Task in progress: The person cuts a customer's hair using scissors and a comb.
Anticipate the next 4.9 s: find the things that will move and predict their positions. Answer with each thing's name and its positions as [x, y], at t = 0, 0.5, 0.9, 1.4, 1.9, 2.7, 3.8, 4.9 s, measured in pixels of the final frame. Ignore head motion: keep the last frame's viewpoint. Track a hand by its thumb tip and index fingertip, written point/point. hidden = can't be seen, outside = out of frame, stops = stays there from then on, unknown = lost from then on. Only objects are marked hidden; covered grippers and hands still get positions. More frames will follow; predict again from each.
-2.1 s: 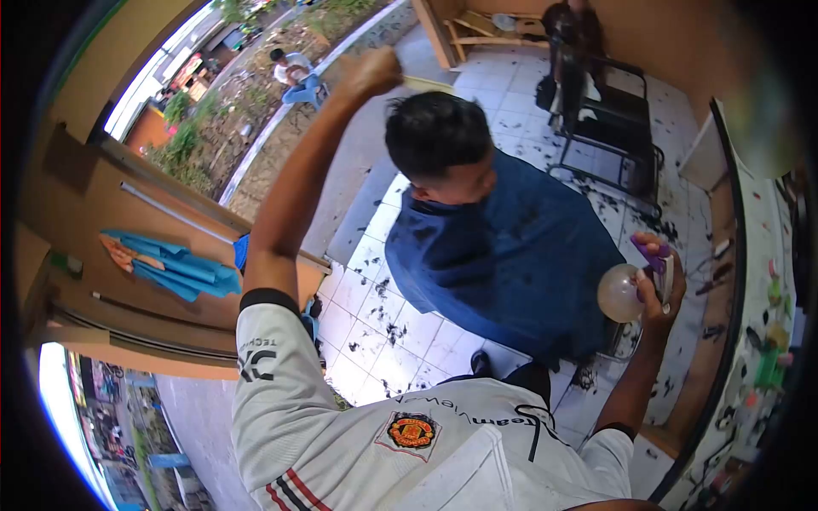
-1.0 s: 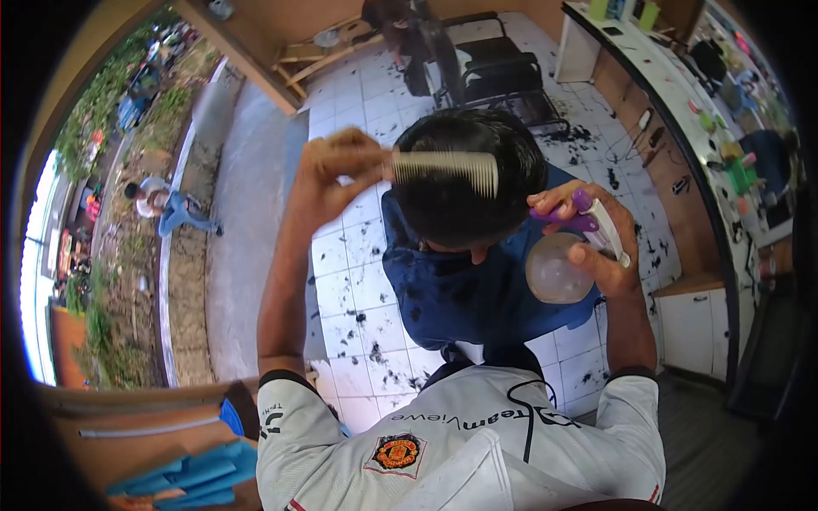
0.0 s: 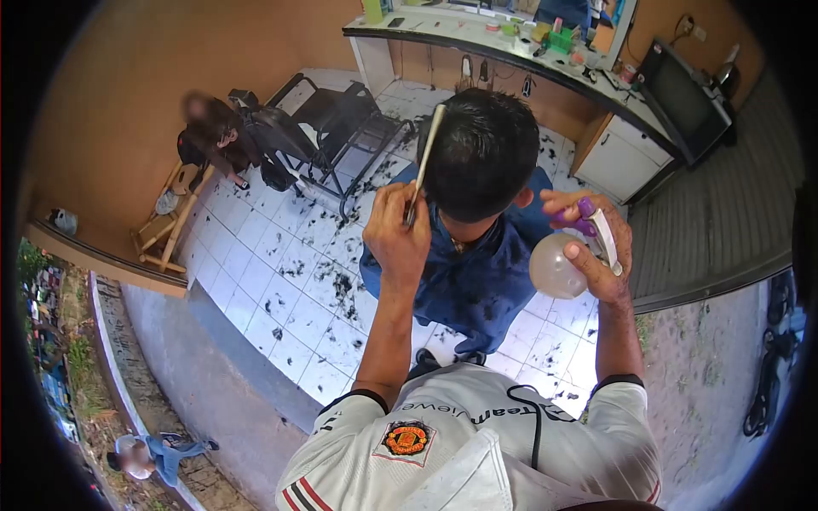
cream hair comb: [427, 156] [408, 124] [400, 94] [491, 115] [490, 120] [426, 128] [442, 209] [542, 170]
round spray bottle with purple trigger: [567, 255] [480, 266] [359, 172] [326, 28] [321, 9] [282, 101] [565, 290] [608, 142]
left hand: [418, 194]/[412, 187] [390, 154]/[386, 150] [386, 117]/[383, 109] [472, 107]/[473, 97] [481, 108]/[481, 103] [400, 113]/[411, 108] [401, 204]/[418, 187] [514, 142]/[513, 139]
right hand: [570, 242]/[571, 215] [531, 262]/[541, 248] [475, 253]/[498, 243] [397, 191]/[453, 207] [333, 157]/[367, 177] [385, 252]/[415, 250] [579, 265]/[577, 242] [591, 126]/[577, 123]

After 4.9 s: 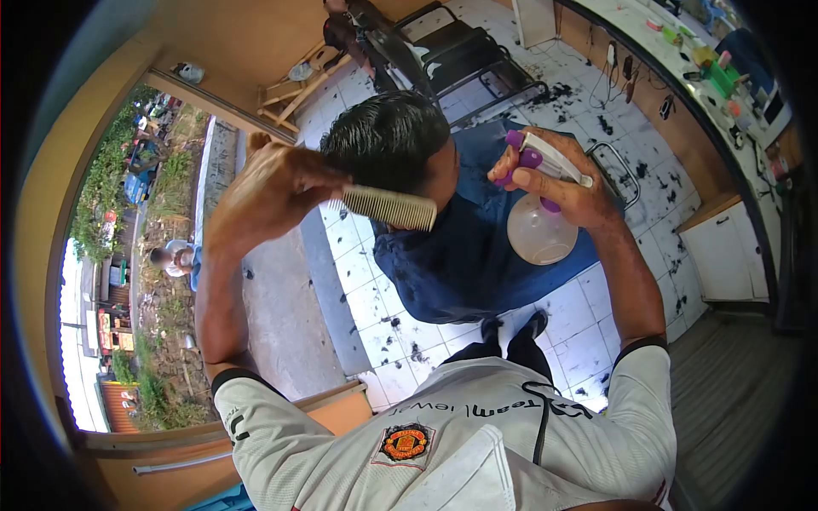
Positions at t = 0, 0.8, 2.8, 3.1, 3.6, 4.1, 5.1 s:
cream hair comb: [377, 204] [374, 182] [626, 198] [616, 167] [452, 174] [436, 153] [409, 174]
round spray bottle with purple trigger: [542, 215] [588, 228] hidden [748, 128] [748, 128] hidden hidden
blue-handled thinning scissors: hidden hidden [772, 218] [716, 206] [586, 61] [468, 68] [440, 61]
left hand: [331, 171]/[343, 166] [321, 193]/[329, 168] [629, 214]/[622, 208] [609, 189]/[605, 178] [411, 192]/[418, 180] [387, 195]/[387, 176] [359, 229]/[348, 214]
right hand: [515, 179]/[509, 166] [563, 200]/[554, 186] [775, 209]/[772, 210] [718, 196]/[716, 198] [596, 78]/[577, 64] [495, 88]/[479, 60] [472, 74]/[435, 49]

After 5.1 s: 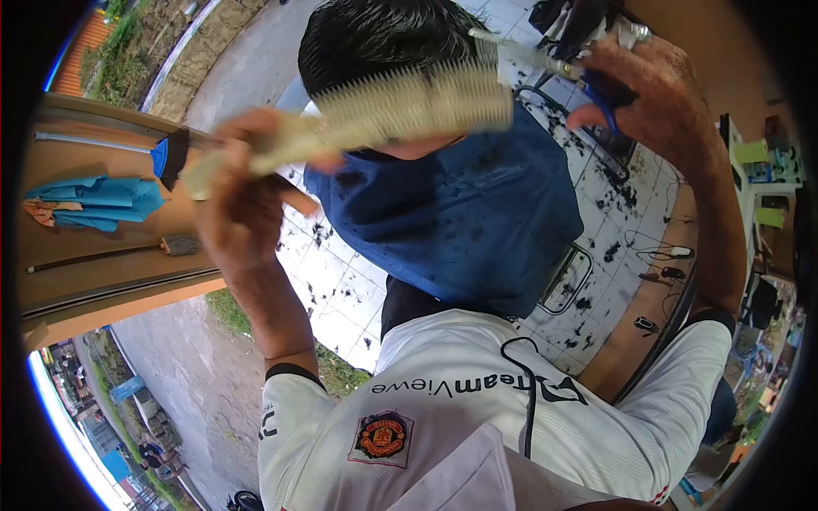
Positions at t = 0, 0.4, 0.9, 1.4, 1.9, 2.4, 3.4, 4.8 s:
cream hair comb: [358, 121] [353, 86] [327, 119] [327, 58] [295, 121] [322, 52] outside [304, 4]
blue-handled thinning scissors: [569, 73] [534, 84] [558, 101] [522, 112] [535, 144] [492, 136] [517, 144] [507, 151]
left hand: [226, 143]/[259, 99] [248, 89]/[300, 60] [229, 105]/[278, 88] [240, 40]/[298, 26] [259, 86]/[299, 85] [242, 29]/[295, 16] outside [266, 12]/[289, 5]
right hand: [573, 126]/[585, 59] [557, 137]/[564, 63] [566, 159]/[581, 85] [535, 178]/[549, 100] [521, 191]/[565, 144] [487, 177]/[520, 120] [490, 179]/[530, 83] [469, 179]/[527, 163]

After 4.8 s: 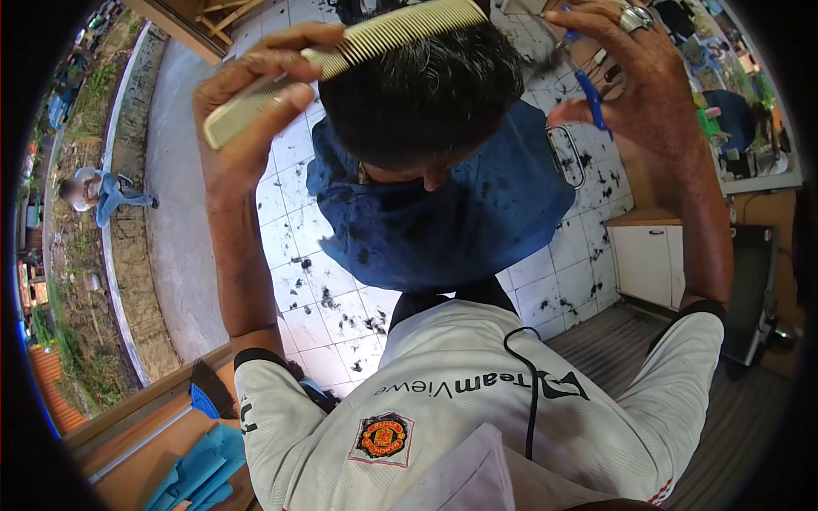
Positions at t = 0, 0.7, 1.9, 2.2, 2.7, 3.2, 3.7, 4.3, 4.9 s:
cream hair comb: [343, 55] [337, 92] [334, 155] [314, 154] [322, 85] [301, 107] [326, 43] [295, 91] [318, 20]
blue-handled thinning scissors: [575, 70] [520, 102] [526, 107] [524, 124] [574, 119] [501, 141] [500, 136] [477, 172] [458, 187]
left hand: [288, 94]/[315, 69] [248, 91]/[301, 64] [278, 138]/[311, 114] [262, 118]/[304, 104] [275, 126]/[280, 120] [262, 76]/[302, 68] [242, 20]/[293, 10] [292, 86]/[325, 81] [272, 12]/[304, 9]
right hand: [565, 107]/[595, 67] [537, 147]/[552, 87] [542, 144]/[561, 99] [544, 172]/[556, 109] [530, 124]/[579, 71] [504, 163]/[538, 116] [498, 186]/[536, 132] [462, 211]/[513, 179] [420, 219]/[481, 200]

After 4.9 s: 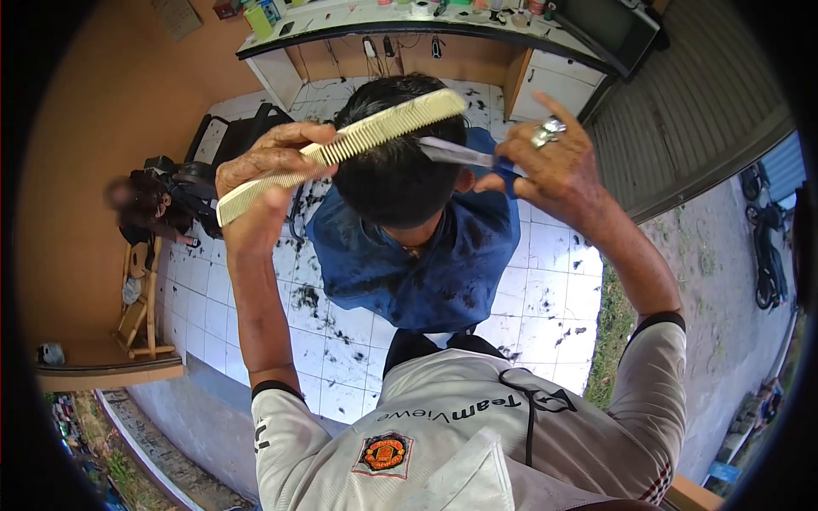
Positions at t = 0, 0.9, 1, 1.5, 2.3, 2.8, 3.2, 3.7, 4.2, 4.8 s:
cream hair comb: [343, 147] [300, 185] [302, 161] [326, 201] [307, 156] [305, 123] [316, 130] [304, 135] [316, 100] [319, 100]
blue-handled thinning scissors: [486, 161] [456, 190] [463, 193] [523, 198] [436, 217] [426, 209] [454, 230] [427, 225] [438, 252] [398, 228]
left hand: [297, 174]/[315, 155] [280, 151]/[310, 144] [280, 143]/[309, 136] [301, 206]/[305, 214] [298, 140]/[325, 141] [284, 101]/[327, 97] [295, 142]/[303, 139] [296, 131]/[331, 129] [296, 102]/[316, 99] [316, 87]/[346, 98]
right hand: [492, 199]/[503, 149] [451, 231]/[488, 189] [453, 225]/[489, 187] [491, 211]/[526, 185] [416, 236]/[465, 206] [405, 232]/[452, 217] [422, 232]/[470, 219] [397, 242]/[454, 230] [409, 236]/[453, 237] [383, 237]/[404, 242]

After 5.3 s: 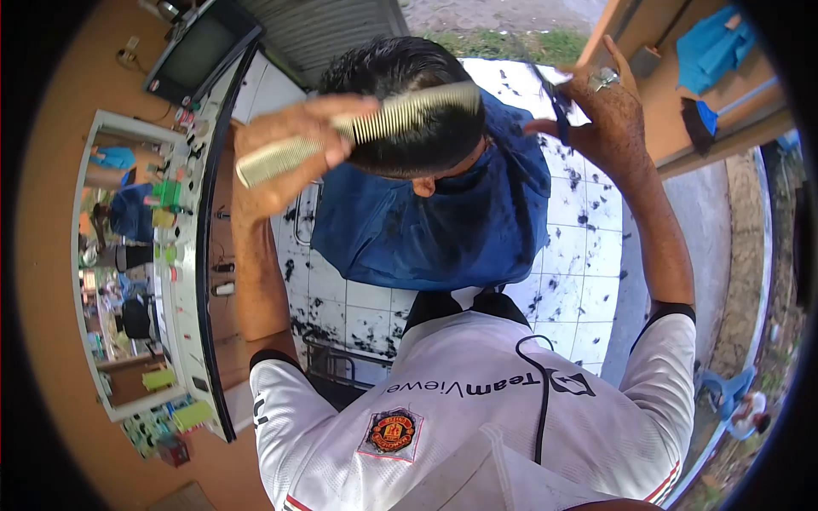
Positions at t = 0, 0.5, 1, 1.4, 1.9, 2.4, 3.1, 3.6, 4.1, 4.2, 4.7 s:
cream hair comb: [358, 129] [320, 147] [307, 137] [340, 143] [316, 137] [337, 88] [333, 107] [341, 77] [322, 129] [327, 131] [314, 35]
blue-handled thinning scissors: [552, 97] [487, 153] [545, 190] [533, 213] [457, 170] [411, 130] [462, 81] [435, 105] [505, 81] [487, 111] [482, 59]
left hand: [339, 156]/[345, 151] [301, 128]/[326, 117] [284, 144]/[287, 140] [318, 110]/[344, 115] [301, 100]/[329, 112] [305, 65]/[341, 65] [287, 83]/[319, 80] [299, 54]/[338, 56] [289, 79]/[318, 83] [305, 91]/[334, 104] [273, 40]/[302, 27]
right hand: [535, 126]/[555, 91] [499, 170]/[512, 134] [505, 198]/[553, 163] [499, 225]/[542, 195] [444, 238]/[461, 204] [403, 213]/[419, 117] [438, 158]/[469, 90] [420, 187]/[468, 100] [458, 158]/[529, 96] [486, 181]/[514, 100] [439, 77]/[494, 64]

